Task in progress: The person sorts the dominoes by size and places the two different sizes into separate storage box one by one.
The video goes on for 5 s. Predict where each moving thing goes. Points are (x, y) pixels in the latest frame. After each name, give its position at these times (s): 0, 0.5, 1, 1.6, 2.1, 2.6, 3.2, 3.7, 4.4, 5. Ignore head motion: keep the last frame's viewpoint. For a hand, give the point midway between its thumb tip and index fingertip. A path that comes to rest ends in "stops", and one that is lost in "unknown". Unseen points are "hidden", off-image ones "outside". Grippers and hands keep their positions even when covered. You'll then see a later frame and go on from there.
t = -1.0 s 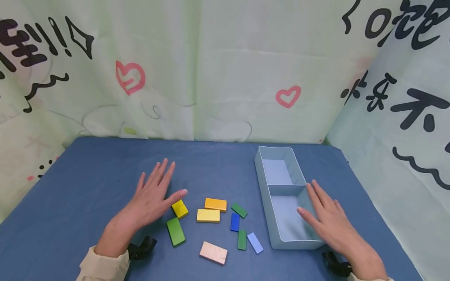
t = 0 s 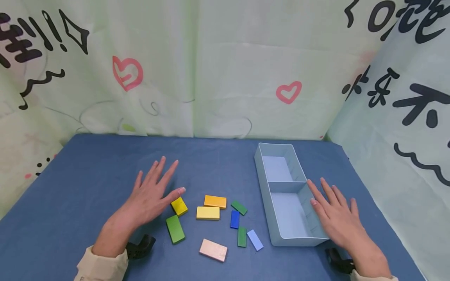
bright yellow domino: (178, 205) (178, 205) (178, 205) (179, 203) (182, 199) (182, 196) (187, 195) (210, 184) (244, 186) (269, 192)

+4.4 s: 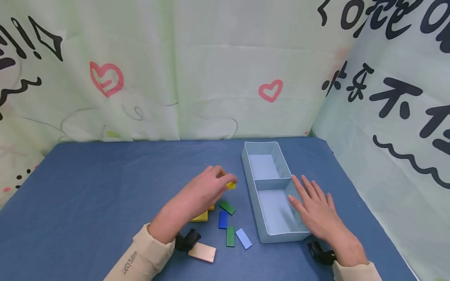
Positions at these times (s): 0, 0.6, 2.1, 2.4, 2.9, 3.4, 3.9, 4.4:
bright yellow domino: (228, 185) (253, 190) (282, 229) (282, 230) stops
left hand: (238, 186) (261, 193) (292, 229) (292, 228) (277, 205) (242, 192) (226, 193) (222, 205)

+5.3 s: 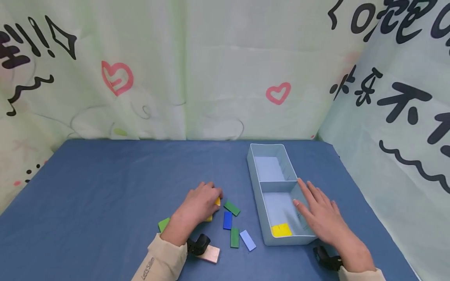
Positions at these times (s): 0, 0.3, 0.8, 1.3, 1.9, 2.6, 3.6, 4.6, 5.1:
orange domino: (216, 202) (220, 199) (225, 197) (233, 197) (248, 200) (263, 211) (289, 212) (291, 225) (291, 228)
left hand: (226, 201) (230, 198) (236, 197) (244, 195) (258, 199) (272, 209) (300, 213) (298, 220) (297, 223)

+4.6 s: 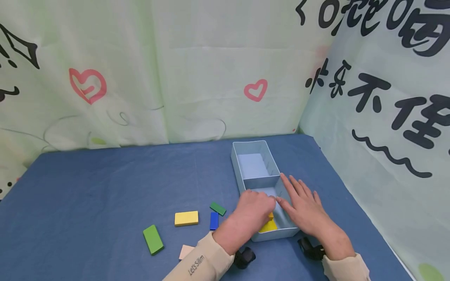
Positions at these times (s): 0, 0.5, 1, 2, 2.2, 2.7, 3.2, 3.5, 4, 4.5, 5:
orange domino: (270, 216) (271, 219) (271, 222) (260, 218) stops
pale yellow domino: (186, 219) (186, 219) (186, 219) (186, 219) (186, 219) (186, 219) (186, 219) (183, 210) (183, 210) (186, 214) (189, 212)
left hand: (275, 210) (273, 213) (273, 218) (243, 196) (228, 193) (206, 194) (196, 206) (195, 215) (194, 212) (195, 215) (198, 213)

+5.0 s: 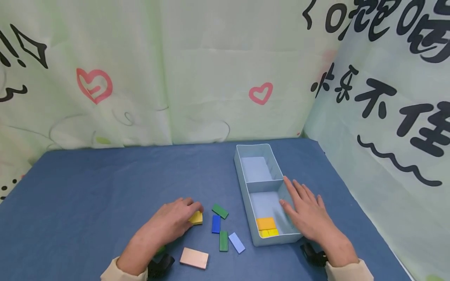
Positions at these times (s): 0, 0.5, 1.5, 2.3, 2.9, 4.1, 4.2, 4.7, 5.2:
pale yellow domino: (195, 218) (208, 209) (263, 202) (270, 206) (267, 212) stops
left hand: (204, 218) (216, 208) (267, 201) (274, 201) (268, 206) (272, 205) (265, 200) (235, 197) (209, 203)

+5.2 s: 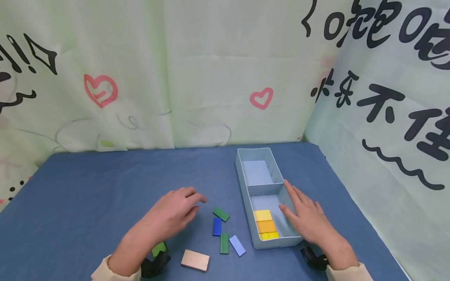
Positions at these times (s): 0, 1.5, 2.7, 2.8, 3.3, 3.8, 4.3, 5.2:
natural wood domino: (195, 260) (197, 259) (198, 253) (198, 253) (200, 253) (201, 254) (200, 252) (198, 249)
left hand: (208, 205) (210, 259) (209, 252) stops

